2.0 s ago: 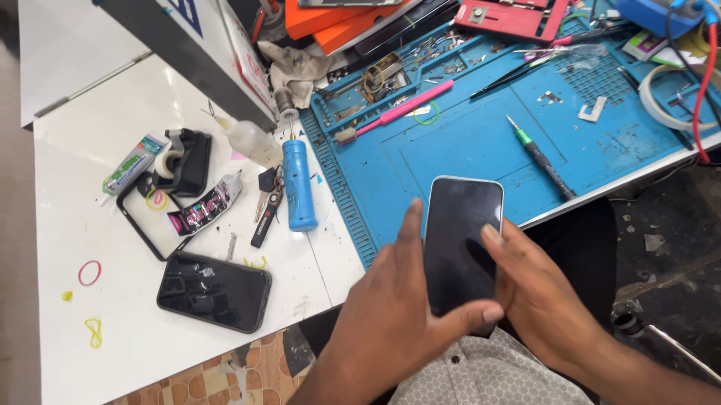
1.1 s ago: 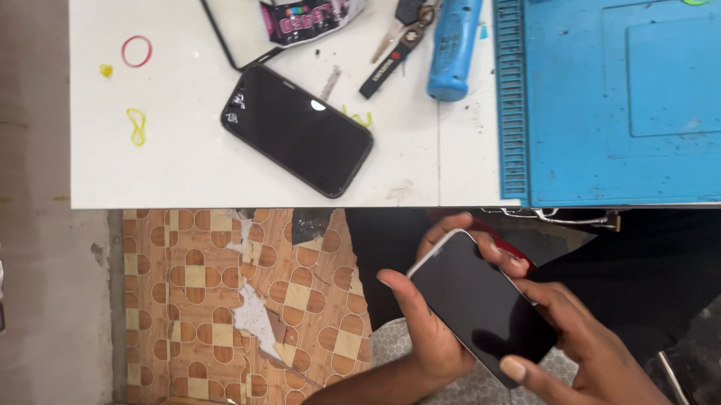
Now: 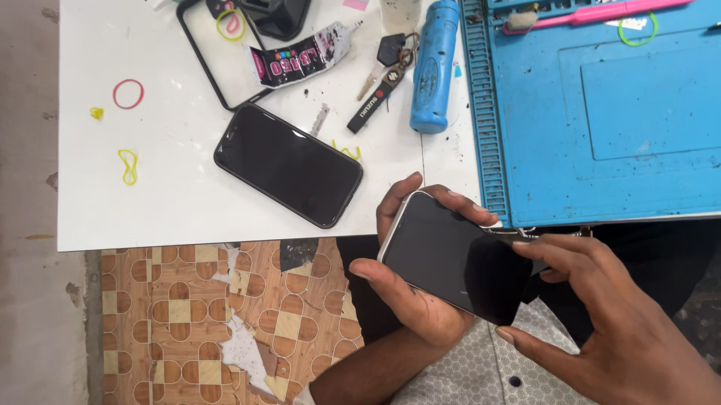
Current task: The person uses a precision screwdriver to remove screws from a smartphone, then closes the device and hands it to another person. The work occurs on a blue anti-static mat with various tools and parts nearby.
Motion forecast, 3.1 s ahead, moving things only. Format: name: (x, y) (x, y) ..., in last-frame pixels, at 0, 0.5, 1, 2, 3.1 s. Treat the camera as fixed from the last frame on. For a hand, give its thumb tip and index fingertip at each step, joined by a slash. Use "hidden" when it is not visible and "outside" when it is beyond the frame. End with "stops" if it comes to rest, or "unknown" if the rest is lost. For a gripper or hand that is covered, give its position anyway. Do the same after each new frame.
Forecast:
white smartphone with black screen: (456, 259) (467, 256) (476, 257) (483, 255) (534, 327)
left hand: (350, 265)/(418, 180) (367, 259)/(433, 183) (414, 241)/(443, 178) (449, 224)/(462, 180) (542, 267)/(568, 250)
right hand: (512, 342)/(526, 248) (520, 341)/(515, 259) (521, 336)/(520, 259) (519, 330)/(525, 265) (556, 303)/(539, 297)

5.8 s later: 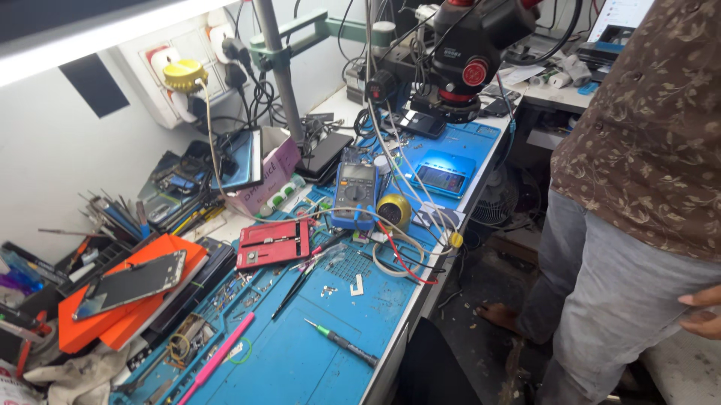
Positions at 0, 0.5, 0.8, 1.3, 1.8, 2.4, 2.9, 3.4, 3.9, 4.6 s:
right hand: (675, 279)/(659, 295) (630, 293)/(626, 306) outside outside outside outside outside outside outside outside

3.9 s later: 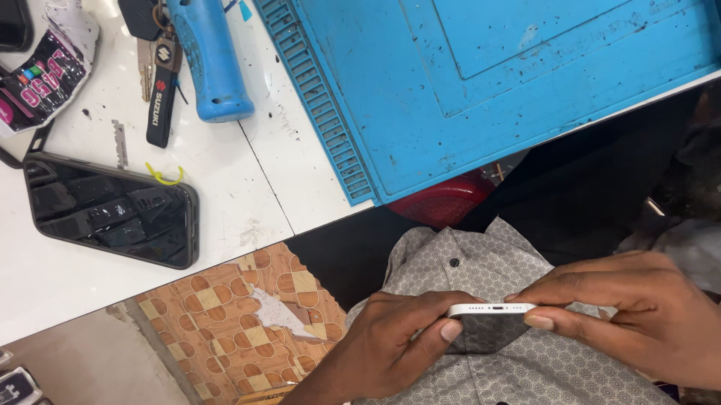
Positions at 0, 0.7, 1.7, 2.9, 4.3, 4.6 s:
white smartphone with black screen: (487, 324) (474, 322) (436, 319) (485, 324) (495, 329) (495, 327)
left hand: (458, 322)/(477, 300) (458, 316)/(460, 297) (394, 331)/(406, 266) (456, 327)/(452, 313) (473, 335)/(472, 312) (473, 330)/(475, 312)
right hand: (539, 320)/(515, 304) (518, 322)/(504, 302) (489, 364)/(483, 333) (499, 346)/(483, 329) (504, 344)/(494, 329) (501, 342)/(497, 330)

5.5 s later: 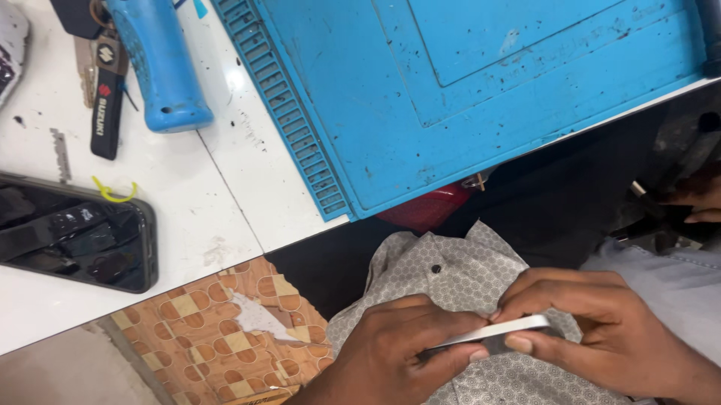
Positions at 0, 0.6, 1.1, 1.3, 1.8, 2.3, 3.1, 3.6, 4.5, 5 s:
white smartphone with black screen: (490, 336) (487, 332) (483, 324) (482, 324) (481, 314) (476, 320) (708, 250) outside outside outside
left hand: (478, 361)/(483, 324) (470, 346)/(474, 320) (454, 335)/(457, 315) (456, 333)/(460, 314) (445, 321)/(446, 287) (472, 313)/(472, 276) (467, 263)/(454, 208) (442, 217)/(437, 182) (452, 213)/(448, 178) (480, 236)/(468, 199)
right hand: (517, 344)/(500, 325) (507, 340)/(495, 329) (501, 336)/(493, 322) (492, 325)/(491, 317) (503, 307)/(502, 300) (507, 329)/(508, 321) outside/(654, 225) outside outside outside

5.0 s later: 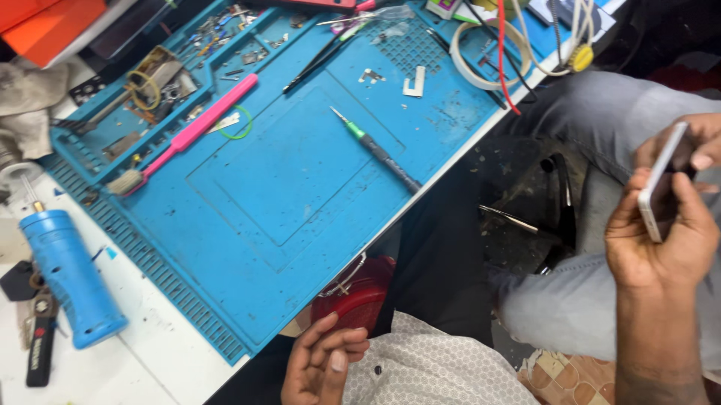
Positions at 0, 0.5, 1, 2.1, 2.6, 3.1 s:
left hand: (340, 346)/(330, 321) (352, 340)/(346, 314) (340, 279)/(352, 279) (338, 270)/(347, 273) (336, 273)/(351, 279) (338, 275)/(343, 268)
right hand: (685, 175)/(667, 177) (551, 217)/(544, 234) (330, 286)/(330, 308) (335, 280)/(325, 296) (332, 283)/(327, 308) (329, 293)/(327, 312)

